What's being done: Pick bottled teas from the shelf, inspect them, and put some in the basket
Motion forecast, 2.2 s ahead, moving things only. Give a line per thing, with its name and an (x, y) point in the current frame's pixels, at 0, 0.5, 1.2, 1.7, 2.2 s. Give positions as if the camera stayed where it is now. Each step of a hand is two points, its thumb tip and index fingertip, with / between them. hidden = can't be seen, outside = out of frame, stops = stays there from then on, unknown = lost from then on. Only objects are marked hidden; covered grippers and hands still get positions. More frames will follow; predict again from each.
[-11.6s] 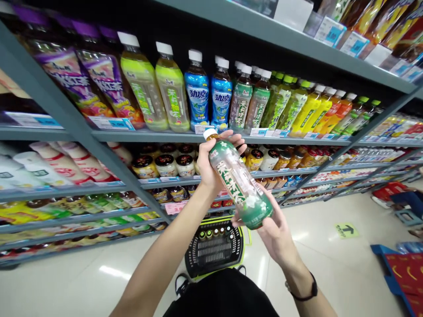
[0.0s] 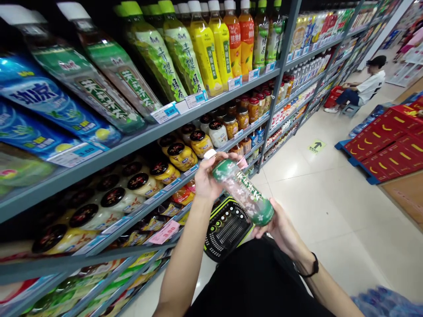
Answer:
green-label jasmine tea bottle with white cap: (241, 188) (250, 187) (228, 195) (229, 200) (242, 195)
left hand: (216, 158)/(226, 157) (235, 164)/(239, 168) (209, 160)/(225, 155) (188, 158)/(216, 155) (198, 159)/(224, 159)
right hand: (267, 198)/(250, 202) (265, 196)/(237, 213) (248, 209)/(227, 224) (241, 227)/(250, 208) (259, 216)/(270, 202)

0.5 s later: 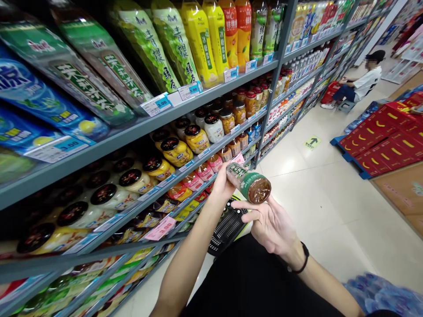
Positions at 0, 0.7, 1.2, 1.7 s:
green-label jasmine tea bottle with white cap: (247, 182) (224, 190) (226, 195) (239, 191)
left hand: (232, 159)/(236, 163) (204, 155)/(222, 150) (182, 153)/(212, 150) (193, 154)/(220, 153)
right hand: (262, 191)/(234, 208) (245, 205)/(223, 220) (238, 222)/(247, 203) (256, 211)/(267, 197)

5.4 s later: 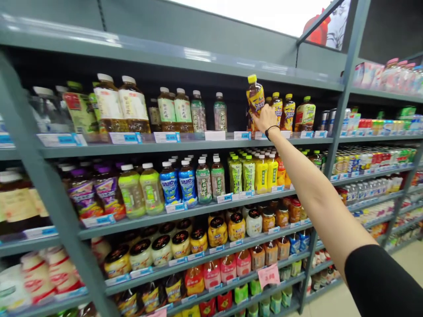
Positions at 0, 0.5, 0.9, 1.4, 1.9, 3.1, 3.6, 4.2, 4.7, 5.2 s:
iced tea bottle with yellow cap: (256, 100) (229, 202) (180, 312) (173, 300) (169, 306) outside outside outside outside outside
right hand: (255, 115)/(264, 110) (204, 218)/(210, 207) unknown

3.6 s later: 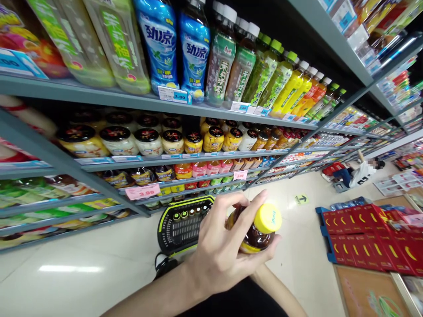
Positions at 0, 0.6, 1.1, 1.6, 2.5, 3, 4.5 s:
iced tea bottle with yellow cap: (254, 227) (221, 201) (215, 200) (213, 204) (211, 207) (211, 207) (203, 202)
left hand: (269, 229)/(263, 194) (218, 178)/(202, 165) (190, 164)/(192, 166) (187, 164)/(188, 168) (185, 167)/(187, 173) (186, 166)/(188, 171) (167, 170)/(187, 166)

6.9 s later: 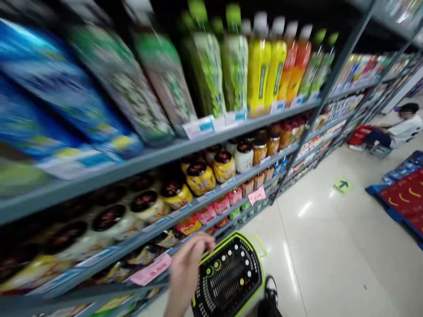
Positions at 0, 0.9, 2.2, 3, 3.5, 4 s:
iced tea bottle with yellow cap: hidden hidden outside (297, 228) (342, 258) (319, 244)

